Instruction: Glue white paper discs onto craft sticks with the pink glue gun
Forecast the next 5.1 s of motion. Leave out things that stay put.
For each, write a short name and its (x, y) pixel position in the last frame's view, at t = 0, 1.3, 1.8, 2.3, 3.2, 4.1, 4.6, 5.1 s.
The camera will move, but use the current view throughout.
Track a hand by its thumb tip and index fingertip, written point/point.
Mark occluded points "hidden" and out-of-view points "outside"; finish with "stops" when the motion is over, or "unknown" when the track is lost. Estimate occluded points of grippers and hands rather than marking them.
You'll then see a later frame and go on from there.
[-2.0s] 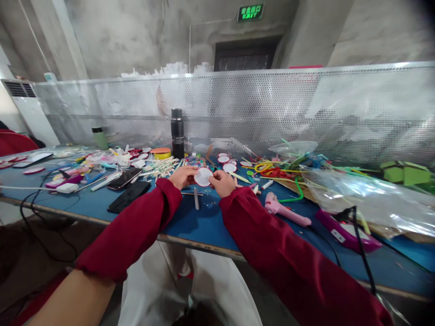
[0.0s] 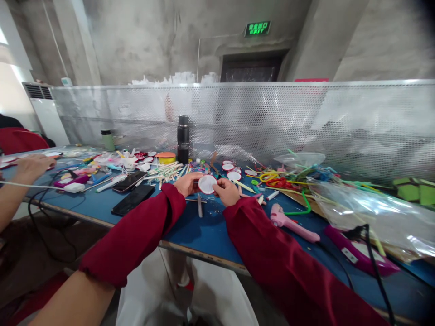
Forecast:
white paper disc with red rim: (207, 184) (207, 183) (207, 183) (203, 179) (201, 177) (200, 176) (205, 183) (203, 182)
left hand: (205, 175)/(209, 176) (207, 183)/(207, 177) (207, 183)/(206, 176) (204, 180)/(201, 173) (201, 177)/(197, 170) (200, 175)/(195, 169) (205, 183)/(201, 174) (205, 181)/(201, 176)

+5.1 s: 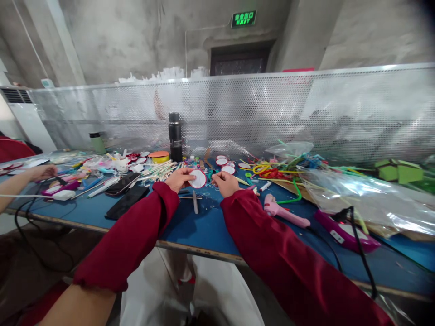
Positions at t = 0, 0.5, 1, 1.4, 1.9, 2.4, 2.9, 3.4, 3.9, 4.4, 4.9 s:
white paper disc with red rim: (197, 178) (198, 180) (198, 180) (199, 182) (201, 182) (201, 182) (201, 181) (209, 183) (212, 203) stops
left hand: (198, 178)/(195, 173) (199, 178)/(197, 174) (199, 180)/(197, 175) (200, 181)/(199, 176) (202, 180)/(201, 176) (200, 172)/(202, 175) (196, 166)/(201, 174) (190, 163)/(194, 170) (191, 166)/(193, 170) (192, 168)/(194, 170) (196, 171)/(194, 175)
right hand: (213, 174)/(213, 179) (212, 175)/(212, 180) (209, 176)/(210, 182) (204, 181)/(207, 183) (206, 181)/(209, 183) (206, 180)/(210, 183) (207, 180)/(210, 182) (214, 183)/(218, 183) (219, 200)/(222, 203) stops

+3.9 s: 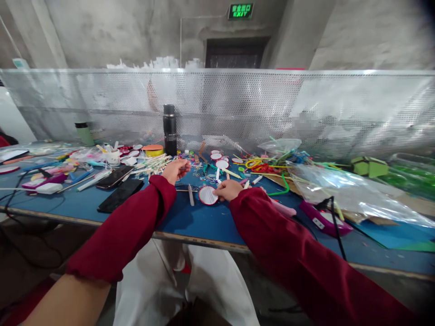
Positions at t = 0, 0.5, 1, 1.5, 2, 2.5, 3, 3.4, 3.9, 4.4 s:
left hand: (188, 159)/(189, 163) (188, 160)/(190, 163) (192, 164)/(190, 168) (188, 167)/(184, 172) (178, 158)/(177, 160) (179, 183)/(179, 183) (181, 189)/(181, 191) (175, 182)/(172, 184) (174, 190)/(174, 192) (168, 167)/(169, 171)
right hand: (214, 192)/(217, 195) (213, 191)/(217, 194) (213, 191)/(217, 195) (225, 187)/(227, 190) (229, 176)/(230, 179) (242, 162)/(241, 165) (249, 162)/(249, 164) (311, 173)/(312, 173) (283, 195)/(283, 193) (264, 211)/(263, 210)

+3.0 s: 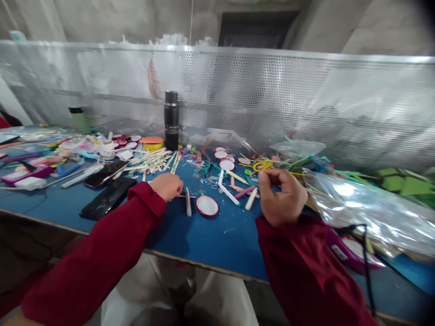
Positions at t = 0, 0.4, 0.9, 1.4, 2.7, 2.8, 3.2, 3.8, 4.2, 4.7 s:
green-handled cutting pliers: (210, 167) (210, 167) (210, 167) (210, 167) (211, 141) (211, 139) (197, 130) (194, 139) (224, 156) (210, 173)
thin pale craft stick: hidden hidden hidden hidden (177, 147) (176, 147) (175, 133) (169, 140) (186, 145) (195, 150)
left hand: (179, 193)/(178, 195) (172, 186)/(168, 187) (170, 193)/(170, 195) (164, 168)/(165, 172) (177, 149)/(183, 154) (179, 148)/(183, 151) (182, 130)/(190, 124) (189, 136)/(203, 135) (193, 145)/(188, 150) (196, 150)/(196, 154)
right hand: (264, 173)/(263, 175) (358, 206)/(356, 203) (306, 224)/(305, 219) (278, 242)/(276, 239) unknown

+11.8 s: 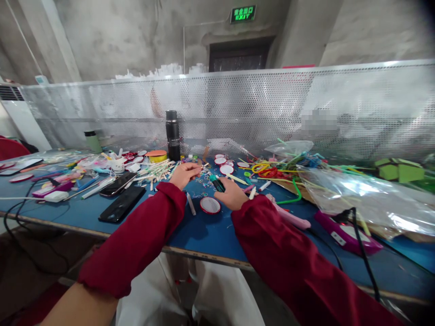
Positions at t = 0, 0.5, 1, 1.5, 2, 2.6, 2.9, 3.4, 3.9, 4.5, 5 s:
left hand: (203, 169)/(201, 171) (203, 170)/(202, 172) (202, 170)/(201, 173) (201, 172)/(198, 178) (201, 171)/(200, 177) (201, 171)/(199, 178) (201, 173)/(202, 179) (202, 174)/(203, 181) (200, 175)/(203, 181) (199, 176)/(204, 174) (202, 168)/(199, 173)
right hand: (215, 192)/(213, 183) (215, 192)/(213, 185) (215, 192)/(213, 190) (213, 193)/(213, 193) (213, 193)/(213, 190) (213, 193)/(215, 193) (212, 193)/(215, 194) (211, 195)/(214, 194) (212, 195)/(214, 191) (218, 191)/(222, 184) (220, 192)/(218, 190)

